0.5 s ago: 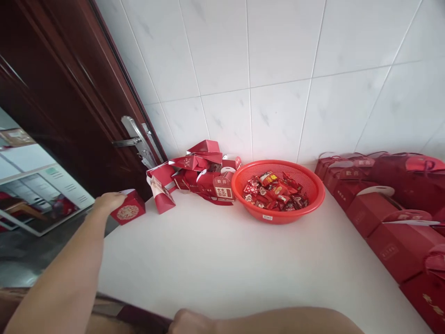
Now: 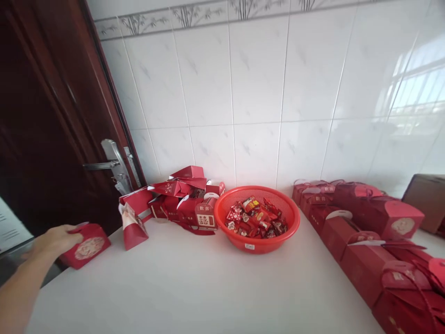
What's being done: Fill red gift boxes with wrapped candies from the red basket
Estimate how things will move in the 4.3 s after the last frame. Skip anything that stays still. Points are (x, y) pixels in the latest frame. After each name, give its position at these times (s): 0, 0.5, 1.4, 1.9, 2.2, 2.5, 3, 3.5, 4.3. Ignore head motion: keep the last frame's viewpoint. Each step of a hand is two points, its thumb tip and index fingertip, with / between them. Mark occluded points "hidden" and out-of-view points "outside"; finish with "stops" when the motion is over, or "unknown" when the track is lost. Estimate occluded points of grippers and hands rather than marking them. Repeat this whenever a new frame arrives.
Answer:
red gift box with round gold emblem: hidden hidden (254, 267) (236, 288) (247, 291) (254, 289) (258, 290) (262, 291) (253, 291)

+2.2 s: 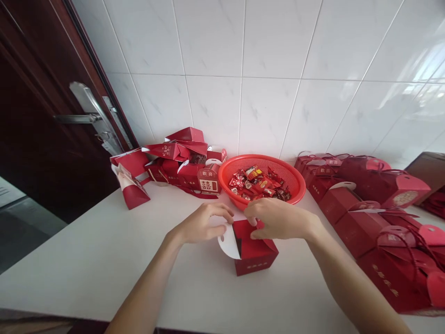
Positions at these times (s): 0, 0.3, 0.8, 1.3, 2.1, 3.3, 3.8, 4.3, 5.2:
red gift box with round gold emblem: (252, 247) (258, 245) (261, 246) (267, 247) (257, 247) (256, 238) stops
left hand: (227, 227)/(233, 228) (226, 234)/(240, 235) (247, 236)/(247, 243) (252, 245)/(263, 237) (241, 213)/(245, 210) (235, 211)/(241, 207) (238, 180)/(240, 181) (234, 186)/(240, 182) (263, 165)/(262, 163)
right hand: (253, 233)/(257, 233) (274, 218)/(265, 230) (276, 231)/(265, 233) (286, 241)/(292, 259) (267, 268)/(260, 213) (266, 174)/(269, 177) (276, 162)/(275, 161) (273, 166)/(271, 162) (269, 161)/(268, 164)

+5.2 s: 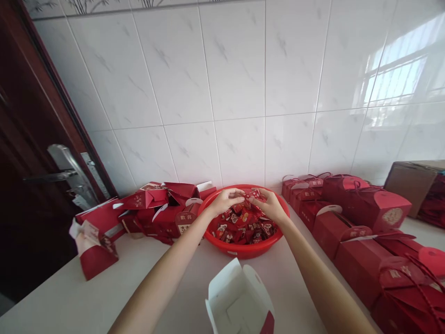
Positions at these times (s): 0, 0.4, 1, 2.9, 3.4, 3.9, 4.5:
handful of wrapped candies: (254, 197) (256, 195) (255, 196) (268, 192) (270, 192) (270, 191) (262, 197)
red and white candy packet: hidden hidden hidden hidden hidden (245, 197) (239, 229)
left hand: (245, 200)/(245, 197) (226, 225)/(237, 220) (237, 218)/(235, 218) (254, 206)/(257, 206) (259, 219)/(267, 216) (255, 197)/(253, 195) (236, 247)/(243, 214)
right hand: (248, 197)/(249, 198) (251, 198)/(254, 197) (248, 197)/(254, 200) (260, 190)/(264, 191) (263, 189)/(268, 192) (262, 188)/(267, 190) (253, 196)/(259, 193)

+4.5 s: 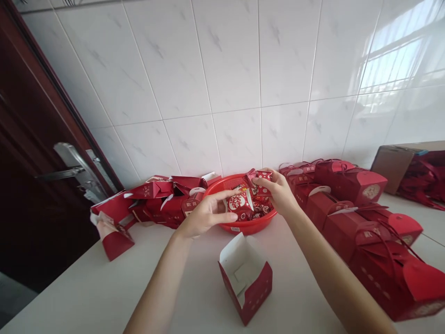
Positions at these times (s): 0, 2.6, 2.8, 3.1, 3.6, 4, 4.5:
red gift box with round gold emblem: (245, 277) (245, 271) (256, 280) (265, 282) (256, 283) (256, 282) (260, 274)
handful of wrapped candies: (258, 178) (238, 276) hidden hidden hidden hidden hidden
right hand: (251, 178)/(255, 176) (250, 267)/(240, 246) (252, 262)/(243, 239) (257, 248)/(250, 230) (259, 251)/(257, 253) (252, 285)/(248, 262) (256, 299)/(244, 250)

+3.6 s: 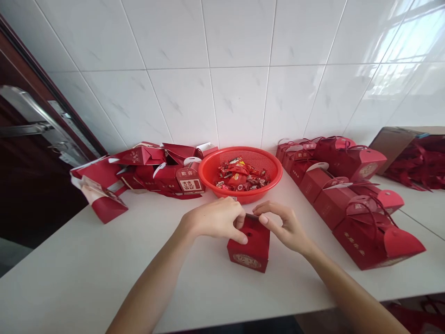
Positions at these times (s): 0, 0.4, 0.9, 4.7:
left hand: (246, 243)/(234, 236) (247, 242)/(239, 227) (250, 234)/(240, 221) (151, 175)/(153, 171)
right hand: (259, 217)/(255, 220) (249, 246)/(246, 227) (252, 256)/(242, 217) unknown

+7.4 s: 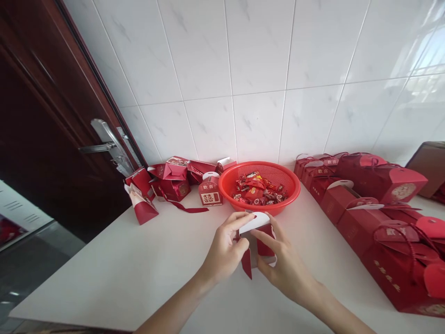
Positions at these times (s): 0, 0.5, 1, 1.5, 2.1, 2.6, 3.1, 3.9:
red gift box with ribbon handles: (255, 243) (253, 242) (247, 254) (251, 252) stops
left hand: (244, 242)/(257, 212) (240, 237)/(251, 209) (230, 228)/(244, 217) (243, 226)/(252, 223) (247, 186)/(249, 182) (257, 182)/(255, 173) (263, 184)/(254, 186) (261, 189)/(255, 188)
right hand: (259, 251)/(247, 233) (272, 259)/(266, 247) (272, 238)/(262, 228) (267, 194)/(262, 195) (265, 180)/(261, 182) (269, 176)/(266, 174) stops

